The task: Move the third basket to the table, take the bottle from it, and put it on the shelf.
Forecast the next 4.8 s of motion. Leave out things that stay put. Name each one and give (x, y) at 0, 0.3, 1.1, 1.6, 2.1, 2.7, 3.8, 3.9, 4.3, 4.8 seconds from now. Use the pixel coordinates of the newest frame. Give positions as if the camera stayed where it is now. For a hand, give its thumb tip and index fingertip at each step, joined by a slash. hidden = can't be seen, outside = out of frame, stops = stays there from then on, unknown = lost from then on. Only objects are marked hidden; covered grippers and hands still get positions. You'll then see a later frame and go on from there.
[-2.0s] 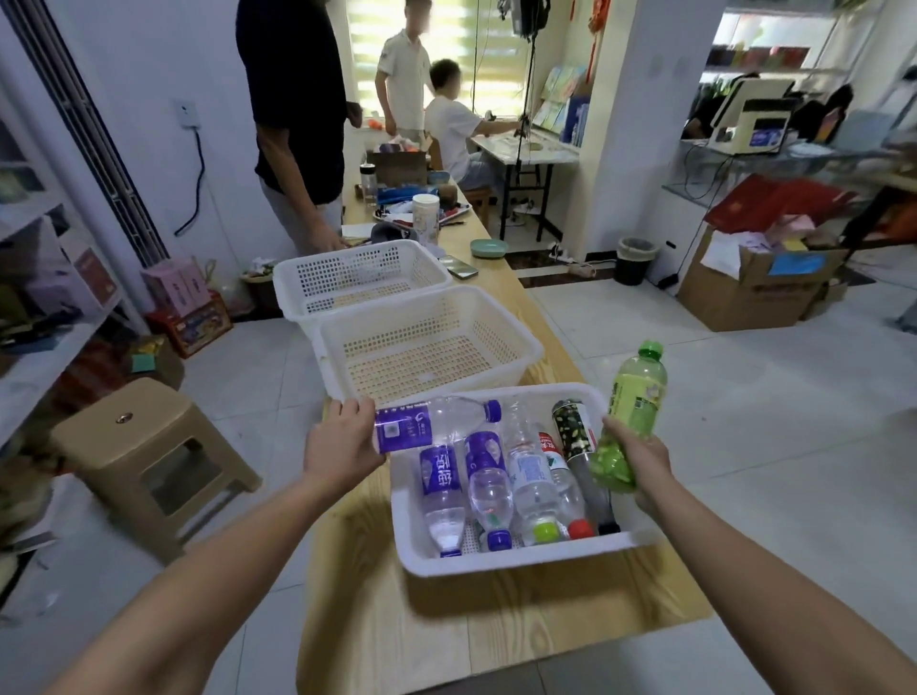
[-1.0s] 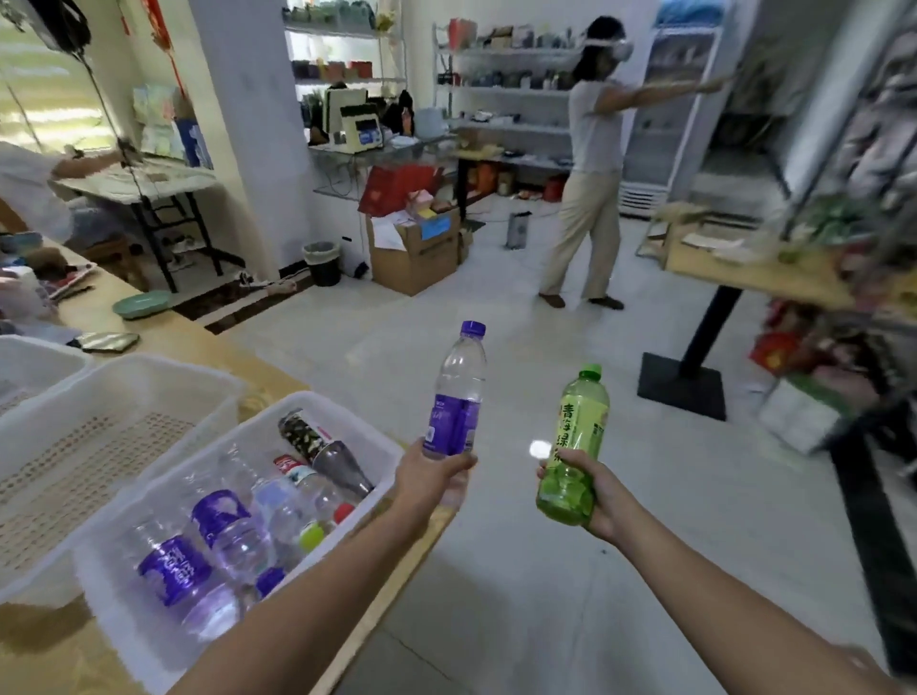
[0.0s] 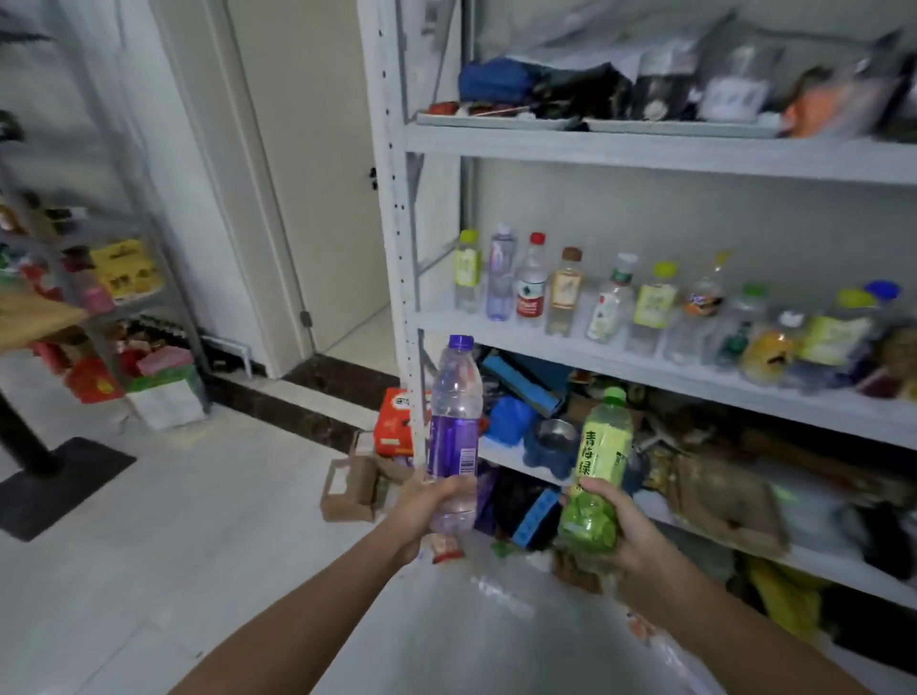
purple-label water bottle: (454, 433) (579, 393) (604, 318) (566, 301) (575, 308) stops
green tea bottle: (598, 470) (712, 442) (674, 337) (619, 308) (613, 302) (614, 303) (610, 299) stops
left hand: (480, 487)/(469, 469) (603, 439)/(592, 427) (616, 352)/(602, 337) (571, 330)/(551, 312) (574, 333)/(555, 315) (574, 333)/(550, 318) (577, 338)/(551, 306) (577, 336)/(553, 307) (580, 332)/(558, 314) (568, 338)/(557, 317)
right hand: (569, 486)/(562, 493) (678, 461)/(665, 466) (648, 364)/(658, 355) (597, 337)/(616, 328) (598, 336)/(618, 318) (588, 344)/(614, 332) (585, 340)/(606, 324) stops

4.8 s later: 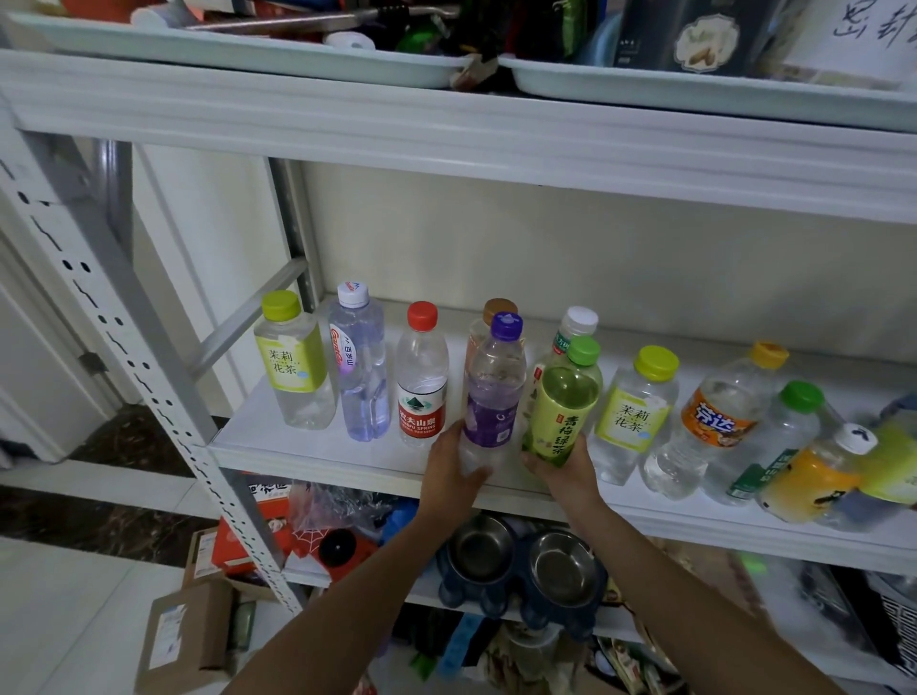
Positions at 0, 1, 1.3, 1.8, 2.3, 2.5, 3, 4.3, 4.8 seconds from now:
left hand: (495, 471)/(471, 426) (507, 459)/(461, 433) (506, 472)/(447, 434) outside/(403, 642) unknown
right hand: (521, 459)/(551, 430) (521, 469)/(556, 435) (517, 472)/(552, 437) outside/(531, 597) outside unknown

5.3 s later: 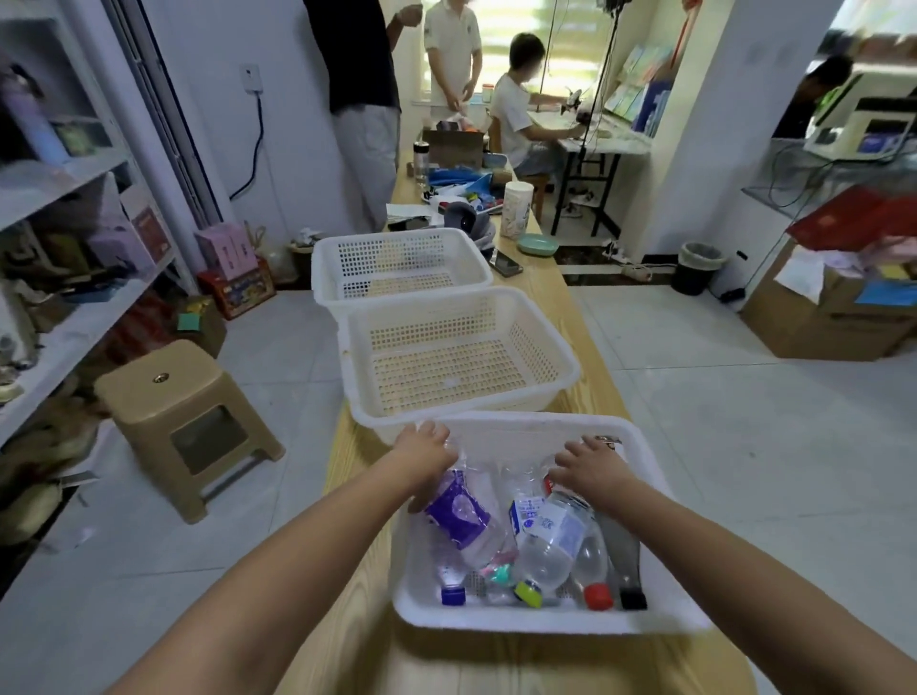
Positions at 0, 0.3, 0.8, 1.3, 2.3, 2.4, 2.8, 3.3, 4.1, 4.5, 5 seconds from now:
purple-label water bottle: (467, 522) (454, 531) (480, 524) outside hidden hidden hidden hidden hidden hidden hidden
clear bottle with lime cap: (553, 537) (560, 568) (613, 646) outside hidden hidden hidden hidden hidden hidden hidden
left hand: (413, 498)/(445, 451) (403, 512)/(436, 453) (436, 533)/(434, 477) outside unknown
right hand: (576, 483)/(548, 465) (628, 556)/(601, 498) outside outside unknown

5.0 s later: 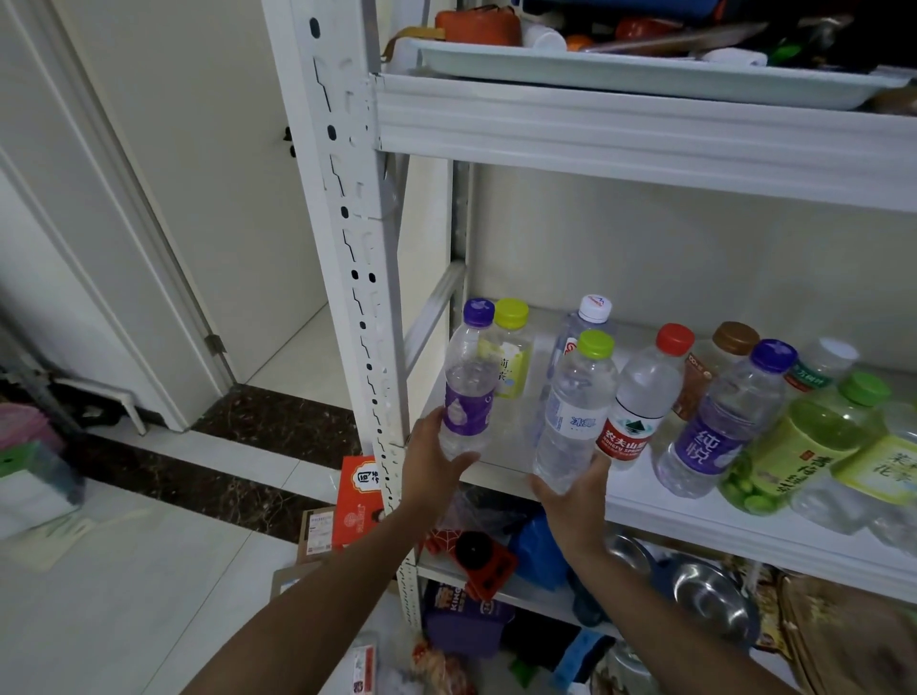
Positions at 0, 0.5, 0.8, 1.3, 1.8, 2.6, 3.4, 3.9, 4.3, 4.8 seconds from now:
clear bottle with lime cap: (575, 413) (575, 409) (572, 403) (570, 400) (567, 392) (566, 391) (566, 391) hidden hidden hidden
left hand: (480, 455)/(452, 411) (484, 453)/(461, 413) (487, 450)/(459, 413) (490, 448)/(458, 412) (494, 441)/(450, 409) (486, 490)/(430, 418) outside unknown
right hand: (523, 477)/(574, 446) (535, 476)/(572, 447) (525, 466)/(574, 447) (529, 465)/(572, 439) (525, 455)/(569, 432) (537, 503)/(572, 445) outside unknown

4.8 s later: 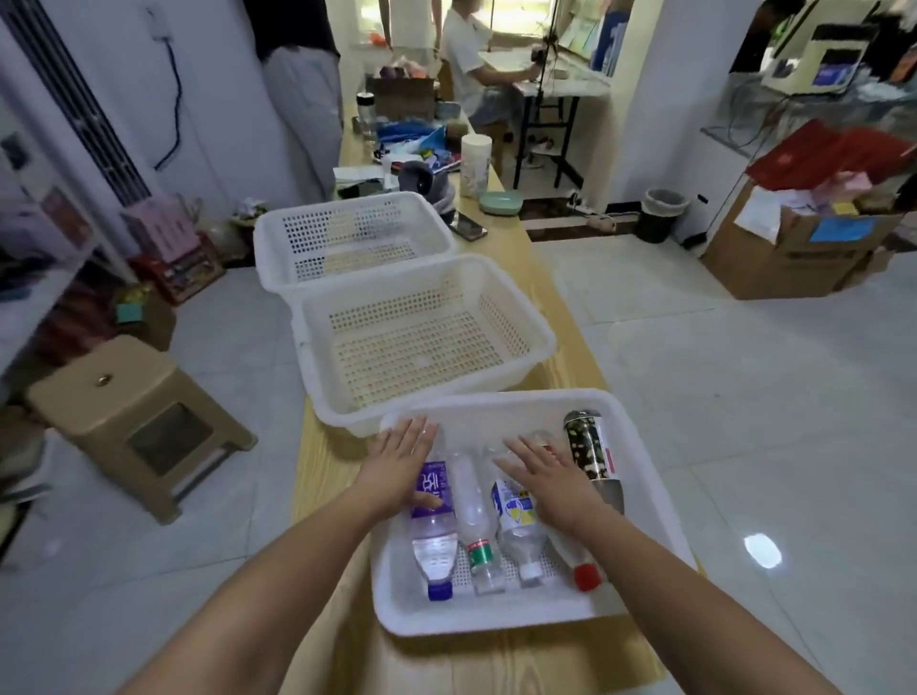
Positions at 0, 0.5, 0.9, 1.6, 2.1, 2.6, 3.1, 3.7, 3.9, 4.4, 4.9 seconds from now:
purple-label water bottle: (433, 519) (433, 519) (432, 505) (432, 534) (428, 565) (415, 584) (410, 580) outside outside outside outside
white-capped bottle with blue-yellow label: (517, 520) (517, 520) (517, 520) (530, 532) (534, 550) (545, 587) (585, 588) outside outside outside hidden
left hand: (442, 492)/(430, 416) (419, 459)/(430, 405) (404, 453)/(416, 424) (434, 474)/(413, 430) (422, 509)/(406, 471) (426, 534)/(397, 480) (389, 535)/(365, 514) outside outside outside outside
right hand: (538, 502)/(496, 453) (519, 469)/(464, 445) (518, 475)/(466, 429) (530, 470)/(479, 446) (565, 488)/(515, 451) (576, 615)/(571, 524) (579, 602)/(614, 581) outside outside outside unknown

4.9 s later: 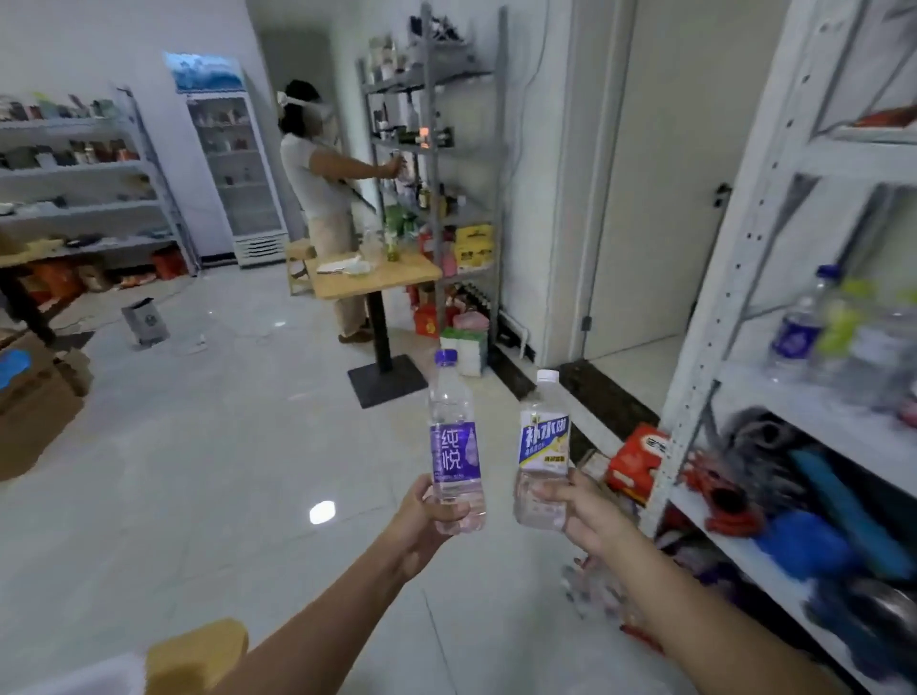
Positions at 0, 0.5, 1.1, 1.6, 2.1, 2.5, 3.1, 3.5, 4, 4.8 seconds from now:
purple-label water bottle: (454, 441) (736, 425) outside outside outside outside outside outside outside outside
white-capped bottle with blue-yellow label: (543, 450) (853, 483) outside outside outside outside outside outside stops
left hand: (472, 522)/(459, 484) (732, 508)/(712, 470) outside/(888, 463) (900, 461)/(889, 422) (904, 455)/(903, 416) (912, 451)/(911, 414) (914, 441)/outside (916, 444)/outside outside (764, 521)/(741, 453)
right hand: (531, 500)/(526, 472) (826, 526)/(819, 498) outside outside outside outside outside outside outside (814, 526)/(852, 517)

